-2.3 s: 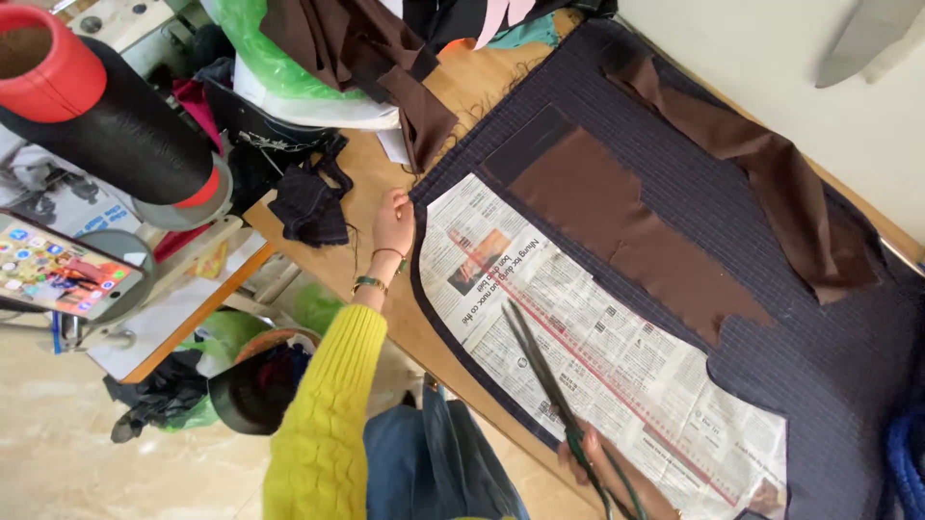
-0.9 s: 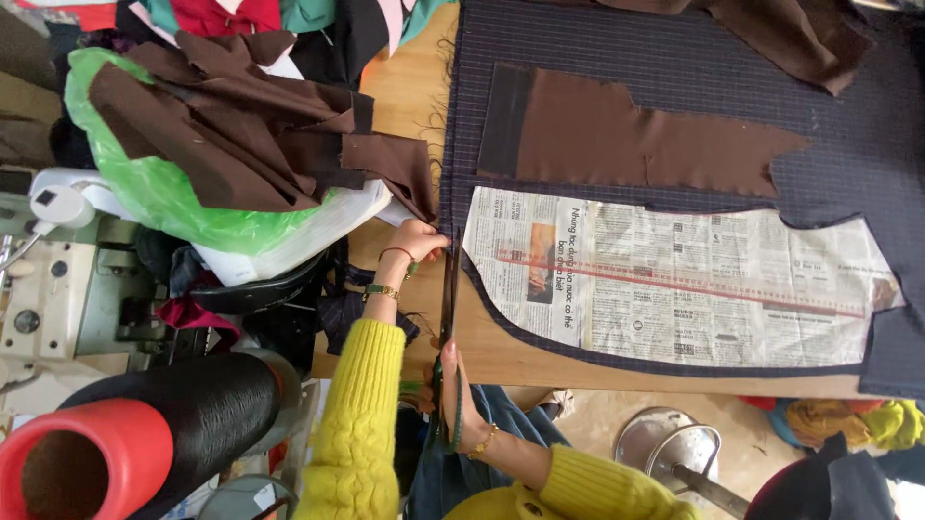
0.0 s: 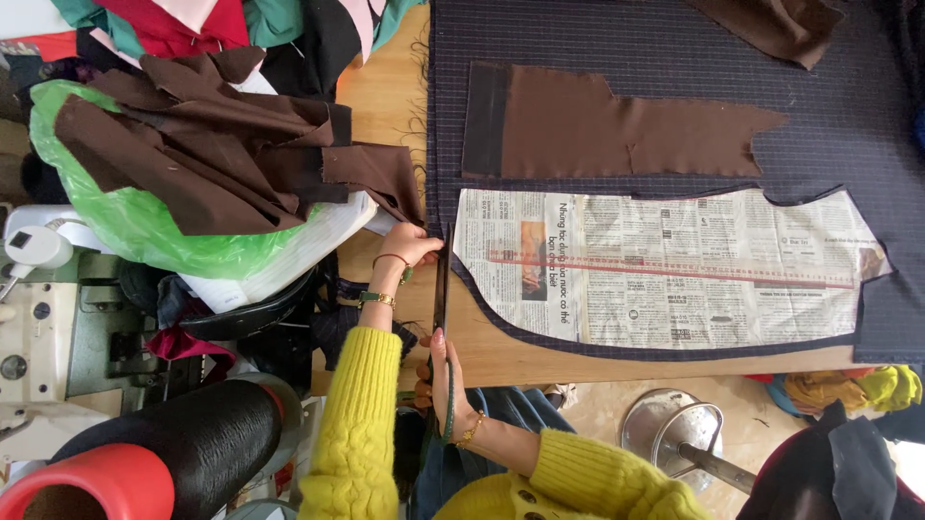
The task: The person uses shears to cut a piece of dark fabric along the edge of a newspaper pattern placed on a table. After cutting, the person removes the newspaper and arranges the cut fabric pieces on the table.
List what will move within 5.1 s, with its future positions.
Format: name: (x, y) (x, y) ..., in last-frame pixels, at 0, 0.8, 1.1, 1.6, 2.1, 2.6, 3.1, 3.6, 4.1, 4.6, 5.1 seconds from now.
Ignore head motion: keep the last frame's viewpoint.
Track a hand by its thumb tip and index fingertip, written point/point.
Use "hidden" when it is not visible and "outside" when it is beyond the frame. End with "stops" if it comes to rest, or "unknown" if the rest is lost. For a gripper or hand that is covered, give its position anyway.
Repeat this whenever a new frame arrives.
green-handled shears: (439, 325) (442, 307) (444, 309) (444, 294) (444, 287) (444, 287) (447, 280) (447, 277) (448, 276) (454, 272) (521, 350)
small dark fabric scrap: hidden hidden hidden hidden hidden (433, 227) (447, 195) (443, 206) (446, 208) (446, 209) (439, 217)
left hand: (443, 244)/(426, 254) (442, 248)/(439, 251) (442, 252)/(438, 254) (439, 255)/(433, 258) (439, 256)/(434, 257) (432, 252)/(427, 257) (445, 183)/(451, 177) (447, 174)/(449, 159) (447, 187)/(453, 161) (447, 186)/(453, 164) (433, 202)/(436, 192)
right hand: (440, 337)/(433, 334) (444, 312)/(431, 319) (446, 307)/(424, 326) (444, 292)/(425, 313) (443, 283)/(423, 305) (445, 284)/(425, 308) (446, 281)/(428, 303) (446, 279)/(428, 300) (452, 270)/(436, 290) (451, 272)/(435, 299) (524, 366)/(514, 374)

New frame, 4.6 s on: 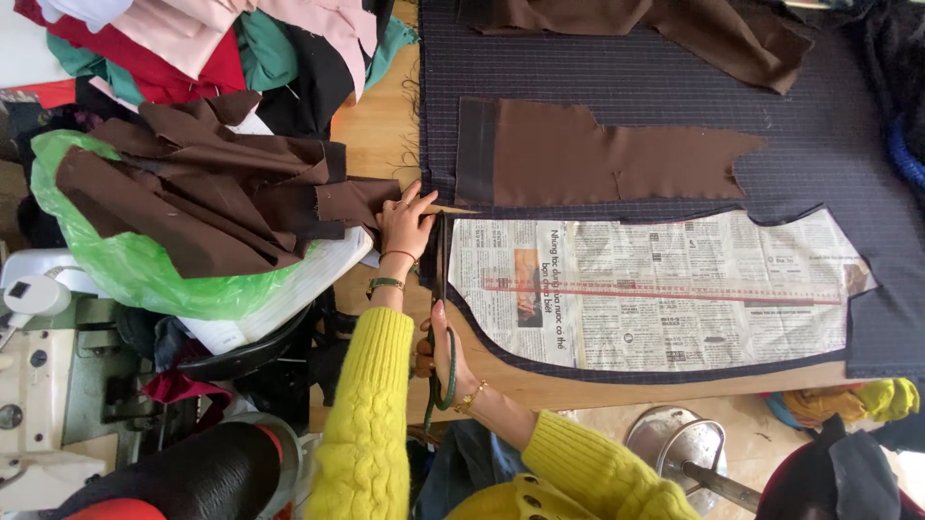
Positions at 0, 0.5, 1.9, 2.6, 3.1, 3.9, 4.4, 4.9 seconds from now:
green-handled shears: (439, 300) (505, 375) (682, 432) (783, 397) (863, 334) outside stops
clear red ruler: (661, 293) (661, 293) (661, 293) (661, 293) (661, 293) (661, 293) (661, 293) (679, 299)
cut dark checked fabric panel: (629, 377) (629, 377) (629, 377) (629, 377) (595, 383) (634, 389) (632, 387) (649, 385)
small dark fabric scrap: (432, 235) (425, 244) outside hidden hidden hidden hidden hidden
left hand: (432, 213)/(437, 192) (418, 230)/(421, 220) outside (678, 361)/(673, 331) (722, 360)/(733, 312) (815, 294)/(806, 256) (834, 281)/(828, 245) (535, 292)/(528, 280)
right hand: (437, 301)/(422, 327) (512, 392)/(502, 400) (699, 436)/(670, 443) (788, 413)/(755, 411) (847, 347)/(847, 342) (917, 224)/outside (905, 242)/outside (755, 313)/(760, 290)

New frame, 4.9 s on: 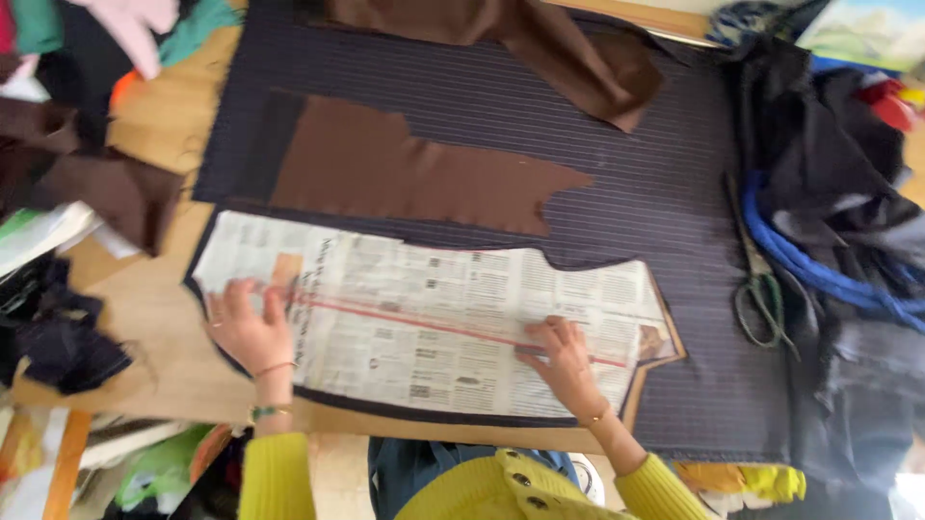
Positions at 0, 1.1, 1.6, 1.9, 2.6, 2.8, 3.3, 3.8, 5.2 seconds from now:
newspaper pattern: (426, 321) (438, 323) (467, 330) (594, 345) (618, 386) (610, 387) (526, 259) (522, 253) hidden
clear red ruler: (441, 328) (430, 330) (567, 281) (714, 250) stops
cut dark checked fabric panel: (412, 413) (422, 412) (451, 417) (455, 328) (509, 339) (510, 337) (486, 337) (501, 343) (107, 302)
left hand: (279, 294)/(262, 280) (220, 268)/(201, 280) (279, 269)/(268, 272) (544, 312)/(537, 313) (452, 323)/(426, 292) (448, 326)/(430, 305) (437, 315)/(431, 313) (446, 323)/(453, 313) (134, 283)/(82, 251)
right hand: (520, 357)/(528, 332) (511, 358)/(524, 332) (636, 328)/(645, 325) (744, 321)/(755, 325) (648, 316)/(673, 299) (639, 313)/(670, 303) (470, 341)/(483, 300) (518, 337)/(534, 316) (602, 321)/(624, 299)

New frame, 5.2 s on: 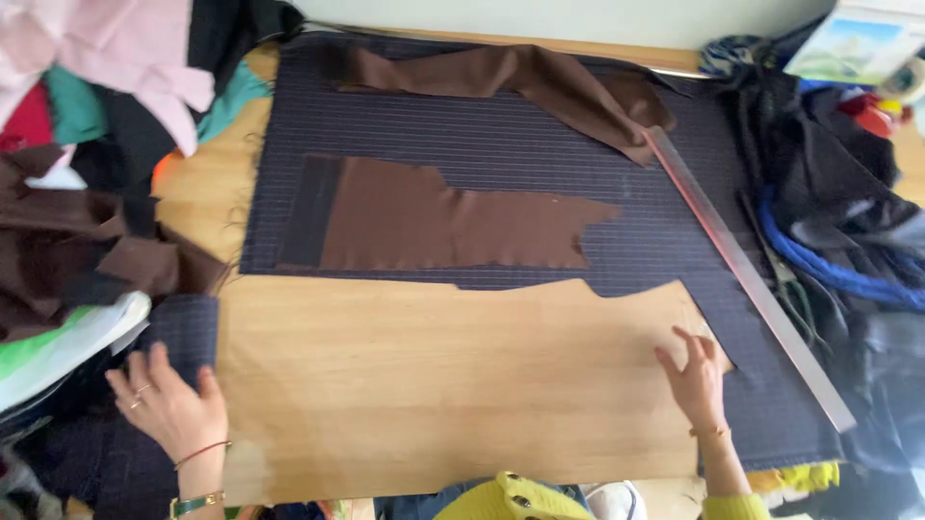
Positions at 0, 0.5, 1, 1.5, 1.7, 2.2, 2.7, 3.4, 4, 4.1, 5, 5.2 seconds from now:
green-handled shears: (781, 270) (781, 270) (781, 270) (781, 270) (781, 270) (781, 270) (781, 270) (781, 270) (753, 244) (753, 241) (558, 56) (504, 46)
clear red ruler: (746, 274) (736, 276) (828, 237) (852, 235) stops
cut dark checked fabric panel: (152, 390) (225, 153) stops
large dark checked fabric: (643, 202) (625, 215) (621, 221) (628, 214) (633, 213) (634, 209) (637, 219) (633, 234) (615, 236) stops
left hand: (205, 373)/(157, 350) (280, 272)/(257, 256) (267, 260)/(239, 245) (260, 239)/(234, 240) (263, 245)/(253, 254) (263, 245)/(253, 266) (260, 254)/(256, 275) (242, 262)/(228, 268) (392, 199)/(369, 172) (411, 197)/(390, 168) (427, 168)/(406, 139) (427, 170)/(405, 142)
right hand: (657, 350)/(675, 326) (766, 333)/(788, 317) (865, 294)/(866, 299) (785, 268)/(788, 270) (736, 303)/(705, 302) (712, 257)/(734, 259) (730, 285)/(734, 280) (727, 291)/(725, 282) (761, 233)/(767, 228) (749, 235)/(761, 231) (565, 57)/(553, 43) (508, 46)/(494, 34)

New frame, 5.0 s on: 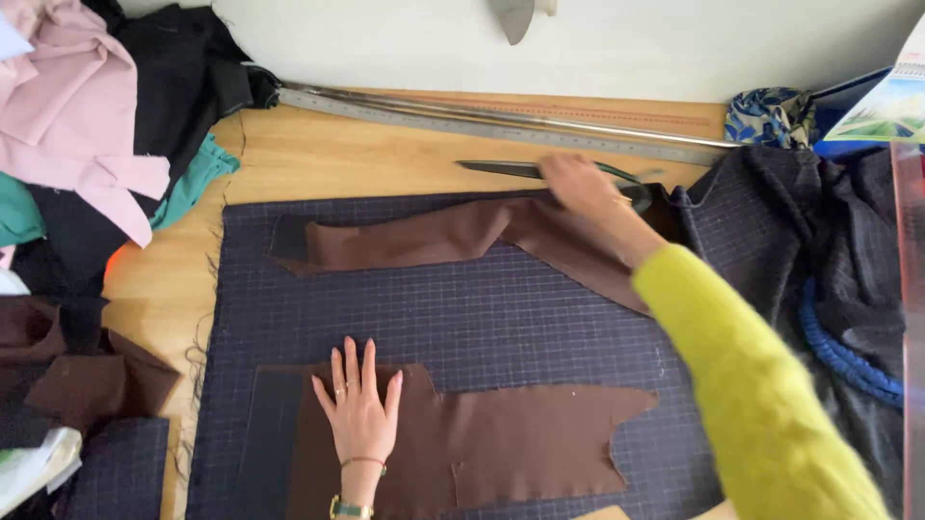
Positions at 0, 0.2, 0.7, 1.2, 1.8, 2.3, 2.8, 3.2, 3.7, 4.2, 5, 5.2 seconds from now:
green-handled shears: (549, 172) (482, 158) (439, 145) (451, 146) stops
large dark checked fabric: (607, 347) (607, 347) (607, 347) (638, 361) (645, 351) (656, 347) (659, 353) (599, 385) stops
long brown fabric piece: (499, 224) (499, 224) (499, 224) (499, 224) (499, 224) (499, 224) (499, 224) (499, 224) (517, 242) (499, 186) (488, 285) (489, 286)
left hand: (400, 377)/(370, 342) (400, 376)/(369, 341) (399, 373)/(367, 339) (395, 375)/(366, 341) (398, 374)/(369, 340) (397, 371)/(369, 336) (379, 357)/(353, 334) (295, 243)/(276, 254) (301, 241)/(288, 251) (175, 191)/(159, 195) (282, 315)/(263, 323) (264, 280)/(249, 304)
right hand: (558, 180)/(541, 164) (487, 161)/(468, 148) (434, 147)/(428, 135) (706, 221)/(717, 205) (759, 244)/(783, 231) (717, 381)/(738, 358) (803, 396)/(821, 394) (678, 265)/(685, 266) (742, 267)/(740, 256) (797, 213)/(800, 182) (711, 285)/(732, 296) (709, 280)/(720, 280)

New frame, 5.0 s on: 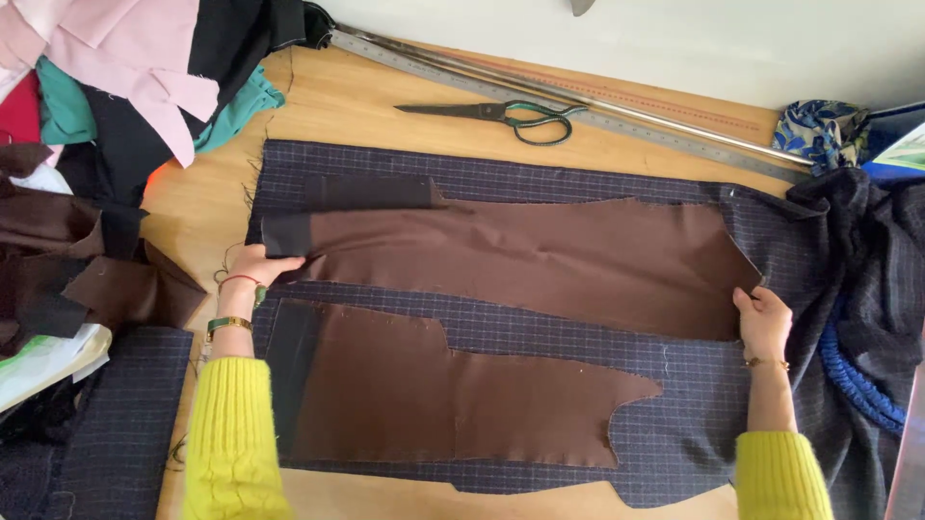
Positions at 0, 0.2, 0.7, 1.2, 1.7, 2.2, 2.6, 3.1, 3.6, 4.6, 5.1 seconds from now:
left hand: (307, 257)/(287, 263) (296, 219)/(278, 241) (285, 205)/(281, 184) (321, 198)/(301, 152) (300, 238)/(261, 220) (301, 273)/(259, 249) (406, 409)/(386, 369) (307, 429)/(267, 412) (245, 452)/(225, 452) (289, 368)/(275, 371) (273, 364)/(259, 367)
right hand: (734, 291)/(755, 305) (733, 286)/(744, 288) (738, 262)/(746, 253) (748, 261)/(753, 255) (727, 293)/(748, 281) (727, 332)/(756, 321) (736, 446)/(760, 428) (759, 456)/(783, 445) (596, 393)/(605, 374) (588, 384)/(598, 376) (579, 378)/(587, 372)

